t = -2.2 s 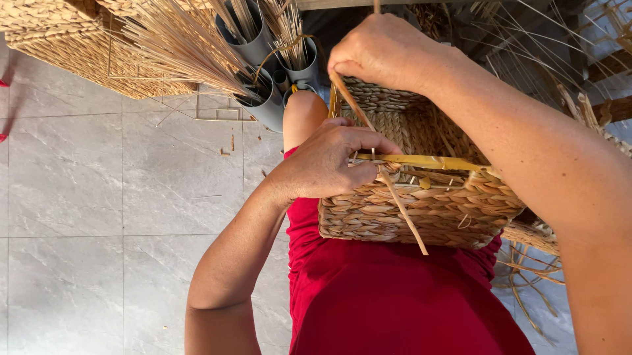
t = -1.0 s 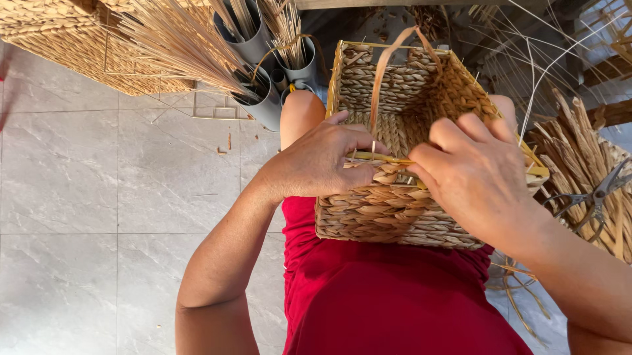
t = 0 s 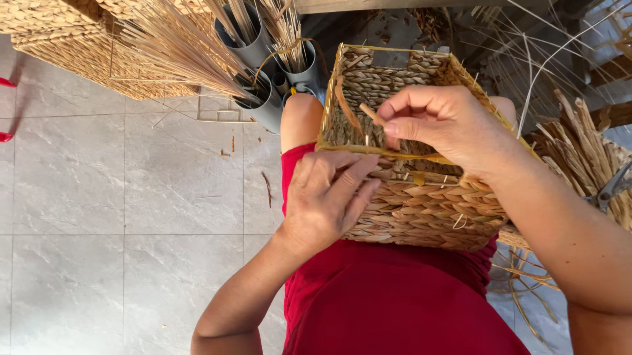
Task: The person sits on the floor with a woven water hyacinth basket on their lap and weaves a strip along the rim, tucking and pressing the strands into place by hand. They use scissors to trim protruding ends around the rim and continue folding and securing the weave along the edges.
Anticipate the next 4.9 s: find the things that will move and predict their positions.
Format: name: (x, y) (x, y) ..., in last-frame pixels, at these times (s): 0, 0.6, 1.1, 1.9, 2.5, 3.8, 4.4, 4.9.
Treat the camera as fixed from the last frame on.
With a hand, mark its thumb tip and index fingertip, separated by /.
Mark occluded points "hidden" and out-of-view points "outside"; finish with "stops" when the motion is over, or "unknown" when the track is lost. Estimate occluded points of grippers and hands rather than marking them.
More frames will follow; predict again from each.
rectangular woven basket with yellow rim: (415, 163) (410, 163) (410, 164) (415, 163) (410, 164) (411, 152) (412, 146) (411, 157)
dried water hyacinth weaving strip: (373, 116) (362, 130) (360, 130) (378, 140) (400, 157) (360, 120) hidden hidden
left hand: (367, 178)/(367, 158) (357, 185)/(370, 157) (364, 176)/(365, 162) (385, 173)/(372, 171) (373, 179)/(350, 132) (349, 152)/(363, 148) (360, 145)/(374, 141) (352, 135)/(350, 129)
right hand: (390, 127)/(380, 120) (398, 141)/(385, 139) (388, 146)/(372, 144) (394, 174)/(389, 145) (410, 155)/(410, 149) (388, 177)/(373, 162) (374, 164)/(379, 160) (375, 155)/(374, 141)

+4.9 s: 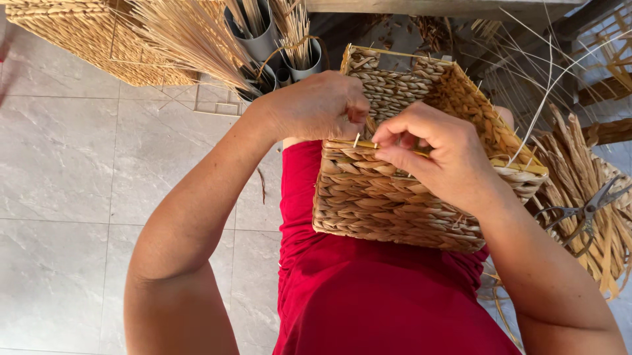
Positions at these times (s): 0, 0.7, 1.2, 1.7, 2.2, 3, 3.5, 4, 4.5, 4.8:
rectangular woven basket with yellow rim: (415, 158) (416, 162) (417, 167) (414, 170) (392, 167) (402, 162) (419, 162) (421, 158) (413, 160) (413, 159)
large metal scissors: (588, 210) (588, 210) (588, 210) (588, 210) (588, 210) (588, 210) (601, 233) (567, 238) (419, 165) (419, 163)
left hand: (357, 133)/(355, 128) (358, 182)/(351, 176) (353, 156)/(359, 151) (350, 155)/(357, 143) (322, 148)/(326, 146) (326, 217)/(339, 213) (352, 214)/(367, 206) (355, 215)/(371, 206) stops
right hand: (381, 153)/(381, 140) (381, 129)/(383, 131) (379, 127)/(381, 130) (370, 128)/(370, 128) (607, 196)/(611, 192) (556, 221)/(593, 224) (604, 216)/(605, 213) (541, 241)/(563, 185) (452, 210)/(449, 148) (451, 206)/(445, 145)

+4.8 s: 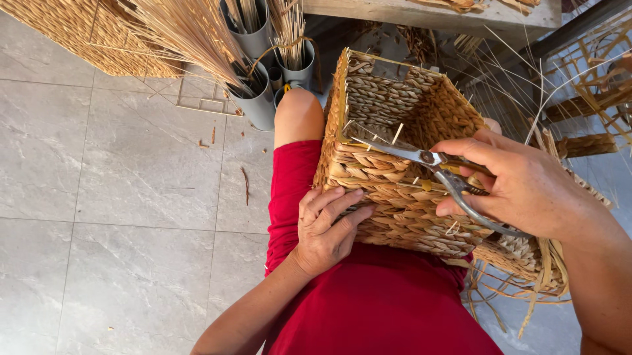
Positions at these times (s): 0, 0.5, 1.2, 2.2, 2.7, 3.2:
rectangular woven basket with yellow rim: (407, 163) (408, 162) (420, 153) (418, 159) (412, 162) (398, 166)
large metal scissors: (432, 160) (438, 162) (412, 231) (375, 213) (474, 248) (510, 286)
left hand: (352, 217)/(369, 210) (350, 218)/(368, 210) (347, 155)/(355, 128) (356, 157)/(343, 155) (363, 151)/(368, 148) (336, 142)/(337, 112)
right hand: (443, 208)/(439, 150) (443, 206)/(438, 149) (420, 220)/(406, 195) (384, 202)/(365, 185) (422, 252)/(419, 215) (448, 282)/(466, 265)

